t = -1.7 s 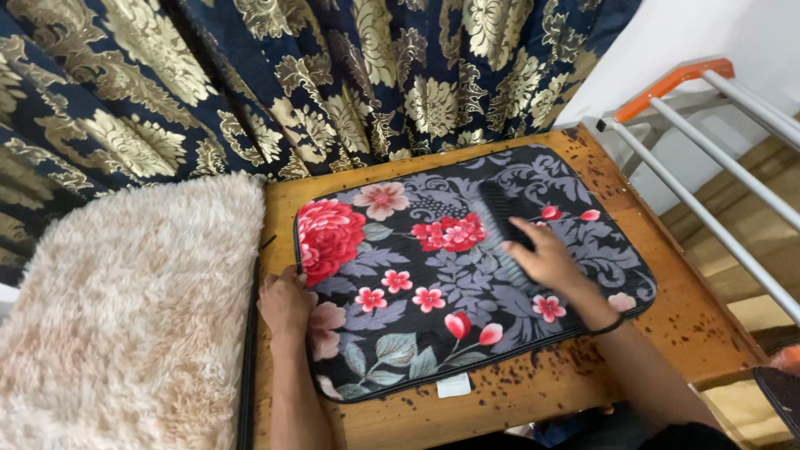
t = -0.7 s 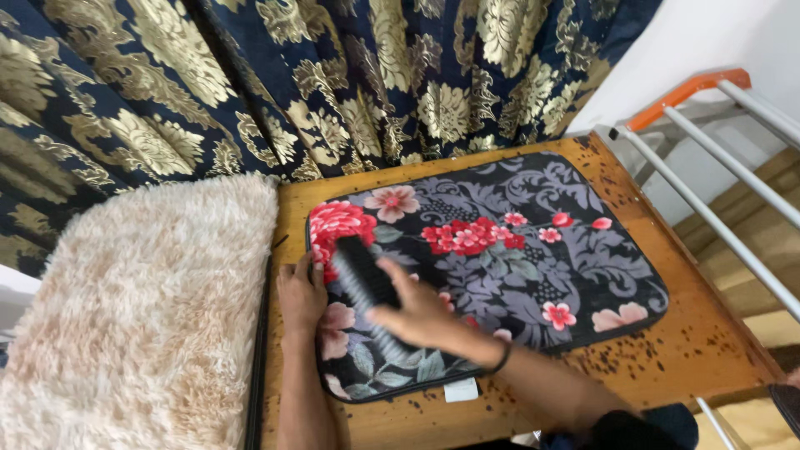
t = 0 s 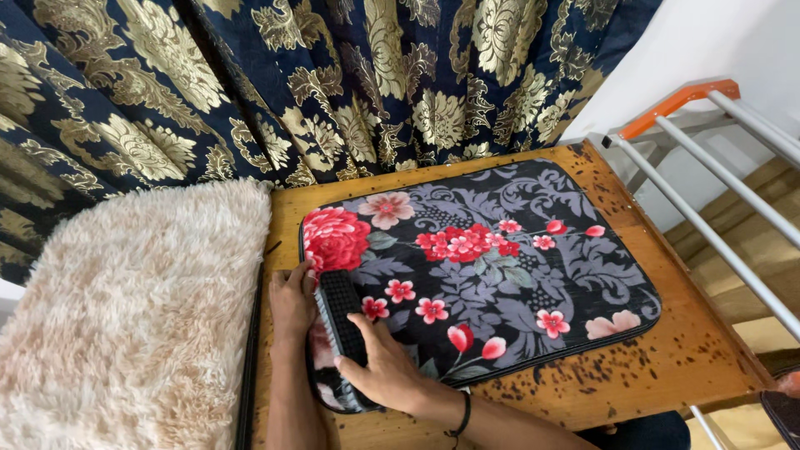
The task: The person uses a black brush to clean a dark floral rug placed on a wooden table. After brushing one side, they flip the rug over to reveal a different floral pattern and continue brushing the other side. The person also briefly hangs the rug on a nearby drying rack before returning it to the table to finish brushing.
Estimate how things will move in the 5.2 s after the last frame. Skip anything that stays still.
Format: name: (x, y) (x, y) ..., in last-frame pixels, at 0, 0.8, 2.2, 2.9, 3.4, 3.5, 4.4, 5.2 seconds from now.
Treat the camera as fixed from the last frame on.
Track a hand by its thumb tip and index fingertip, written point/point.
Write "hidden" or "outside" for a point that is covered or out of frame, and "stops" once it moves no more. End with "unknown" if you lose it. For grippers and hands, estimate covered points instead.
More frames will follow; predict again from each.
black scrub brush: (342, 335) (552, 272) (355, 357) (552, 318) (655, 290) (669, 278) (343, 340) (573, 308)
left hand: (311, 272)/(309, 263) (311, 273)/(311, 262) (312, 273)/(310, 264) (311, 273)/(311, 263) (313, 273)/(313, 263) (312, 273)/(312, 262) outside outside
right hand: (339, 361)/(355, 311) (554, 286)/(557, 256) (352, 392)/(370, 336) (558, 334)/(565, 301) (661, 299)/(665, 276) (664, 285)/(689, 266) (351, 378)/(359, 328) (589, 325)/(592, 298)

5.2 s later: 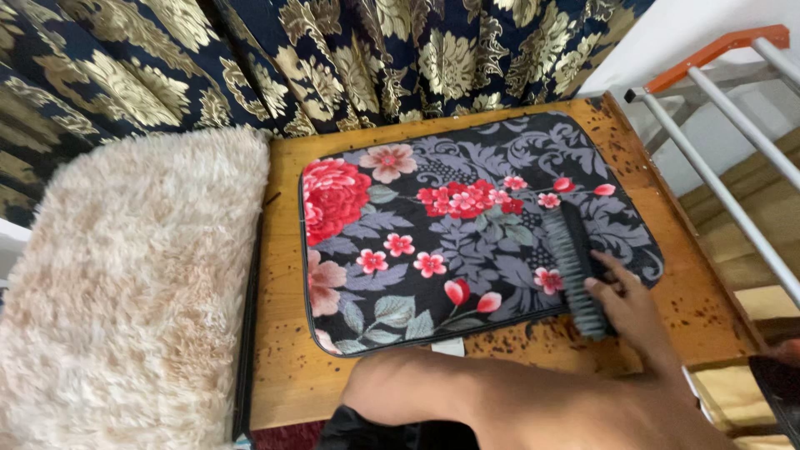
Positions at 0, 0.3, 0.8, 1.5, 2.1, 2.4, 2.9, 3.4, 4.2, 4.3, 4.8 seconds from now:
black scrub brush: (576, 269) (623, 266) (500, 234) (335, 296) (475, 257) (578, 250) (657, 228) (347, 259) (416, 234) (448, 228) (609, 233)
left hand: outside (410, 216)/(405, 216) (357, 201)/(331, 181) (319, 203)/(317, 186) (322, 207)/(312, 187) (321, 207)/(312, 188) (322, 207)/(313, 188) (316, 212)/(310, 191) (316, 208)/(310, 194) (317, 208)/(310, 193) (329, 221)/(319, 208)
right hand: (591, 286)/(597, 260) (640, 279)/(644, 254) (502, 251)/(518, 226) (328, 326)/(351, 277) (476, 281)/(488, 249) (584, 267)/(596, 237) (650, 238)/(674, 214) (347, 274)/(363, 236) (413, 248)/(426, 217) (450, 243)/(460, 211) (615, 242)/(622, 218)

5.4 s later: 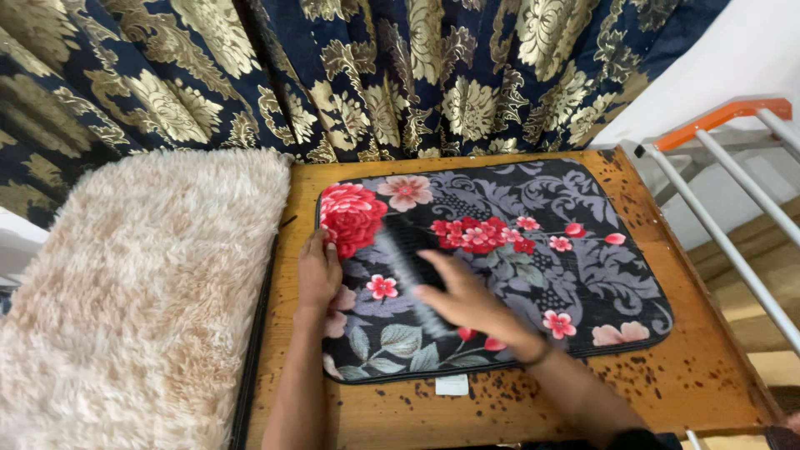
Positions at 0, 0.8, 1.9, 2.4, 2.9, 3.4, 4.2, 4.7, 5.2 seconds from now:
black scrub brush: (415, 274) (395, 249) (572, 230) (331, 235) (388, 224) (494, 214) (527, 194) (326, 219) (409, 203)
left hand: (329, 243)/(327, 231) (343, 248)/(315, 226) (339, 248)/(328, 239) (327, 250)/(319, 242) (337, 252)/(319, 237) (335, 247)/(321, 244) (360, 255)/(332, 231) stops
right hand: (419, 288)/(428, 250) (396, 270)/(408, 242) (560, 244)/(588, 219) (333, 249)/(343, 217) (383, 236)/(397, 210) (492, 225)/(502, 201) (520, 210)/(539, 182) (327, 233)/(335, 204) (411, 217)/(419, 198)

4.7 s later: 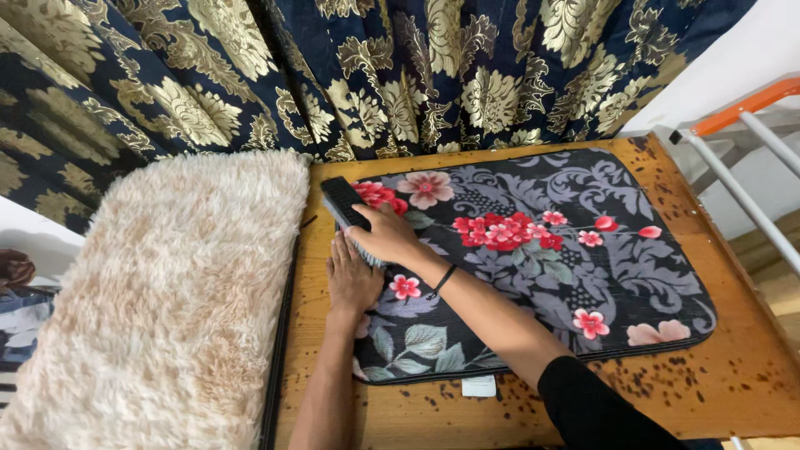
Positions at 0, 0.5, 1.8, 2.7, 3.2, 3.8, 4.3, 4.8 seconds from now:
black scrub brush: (349, 217) (431, 200) (436, 195) (451, 197) (575, 184) (534, 196) (348, 258) (396, 249)
left hand: (378, 262)/(343, 232) (380, 256)/(345, 233) (374, 253)/(344, 233) (349, 248)/(340, 236) (349, 249)/(339, 236) (352, 248)/(343, 236) (336, 262)/(331, 244) (339, 258)/(332, 242)
right hand: (350, 231)/(356, 203) (433, 214)/(440, 195) (437, 218)/(446, 187) (452, 209)/(461, 191) (573, 188)/(584, 170) (536, 212)/(545, 183) (344, 270)/(361, 239) (389, 264)/(406, 232)

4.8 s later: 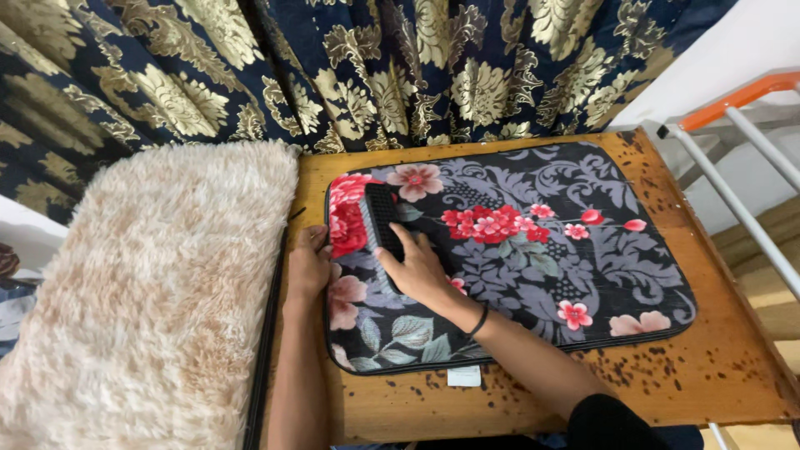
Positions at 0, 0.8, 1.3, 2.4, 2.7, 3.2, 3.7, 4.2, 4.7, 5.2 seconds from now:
black scrub brush: (384, 238) (616, 219) (540, 206) (445, 263) (531, 255) (660, 246) (417, 278) (369, 315) (509, 291) (631, 281)
left hand: (328, 247)/(320, 230) (327, 246)/(322, 228) (326, 245)/(319, 228) (324, 258)/(333, 226) stops
right hand: (377, 252)/(395, 221) (614, 229)/(632, 208) (531, 221)/(556, 195) (444, 283)/(461, 247) (535, 273)/(547, 244) (661, 254)/(678, 235) (420, 299)/(435, 261) (366, 344)/(388, 294) (510, 312)/(526, 278) (632, 296)/(649, 268)

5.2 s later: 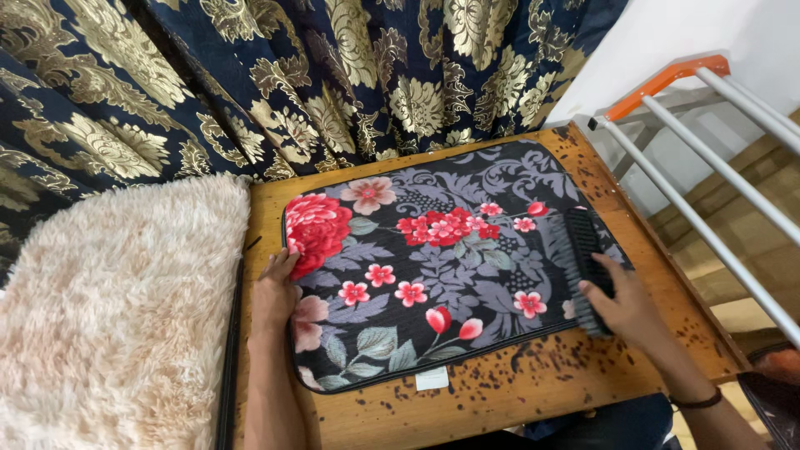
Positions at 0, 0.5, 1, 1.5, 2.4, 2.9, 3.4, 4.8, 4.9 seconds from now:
black scrub brush: (581, 270) (650, 270) (623, 287) (591, 259) (579, 338) (550, 287) (520, 178) (517, 330) (514, 319)
dark floral rug: (448, 259) (448, 259) (430, 260) stops
left hand: (284, 277)/(294, 251) (351, 267)/(345, 246) (410, 323)/(380, 284) (490, 351)/(475, 323) (514, 373)/(505, 333) (515, 374)/(508, 340) unknown
right hand: (583, 284)/(597, 256) (653, 271)/(666, 256) (633, 297)/(632, 273) (628, 304)/(614, 249) (619, 355)/(573, 314) (582, 296)/(546, 270) (534, 189)/(520, 167) (548, 333)/(521, 299) (544, 322)/(518, 290)

